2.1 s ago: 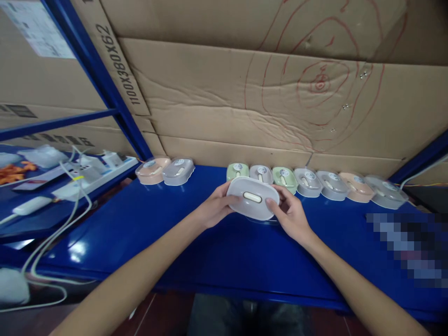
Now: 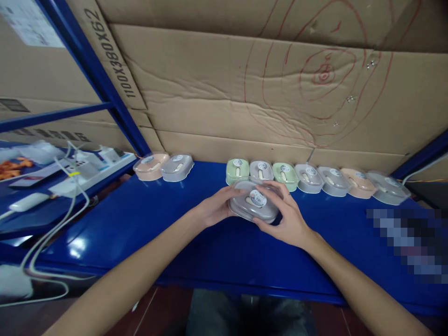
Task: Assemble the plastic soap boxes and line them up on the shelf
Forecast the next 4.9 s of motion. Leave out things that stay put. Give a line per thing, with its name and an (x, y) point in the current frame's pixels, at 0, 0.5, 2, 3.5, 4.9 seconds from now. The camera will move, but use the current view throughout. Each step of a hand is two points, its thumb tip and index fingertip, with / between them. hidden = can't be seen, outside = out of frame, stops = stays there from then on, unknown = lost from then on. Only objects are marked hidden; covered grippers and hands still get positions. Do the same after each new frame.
lavender-grey soap box base: (251, 201) (250, 200) (252, 191) (207, 179) (216, 172)
clear soap box lid with round sticker: (255, 203) (253, 204) (252, 197) (208, 176) (216, 168)
left hand: (247, 190)/(253, 188) (247, 193)/(252, 189) (248, 204)/(247, 180) (209, 161)/(198, 167) (220, 183)/(221, 171)
right hand: (256, 219)/(255, 187) (254, 223)/(253, 189) (263, 208)/(266, 184) (256, 206)/(257, 198) (254, 209)/(255, 204)

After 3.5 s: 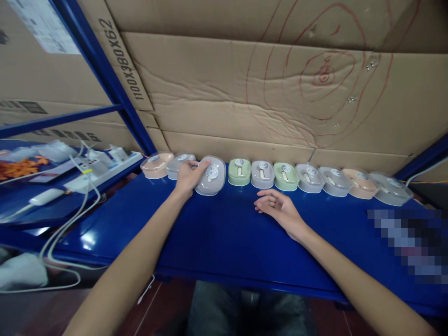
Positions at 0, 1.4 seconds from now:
lavender-grey soap box base: (210, 177) (218, 171)
clear soap box lid with round sticker: (211, 175) (218, 167)
left hand: (212, 161)/(201, 166) (222, 182)/(223, 170)

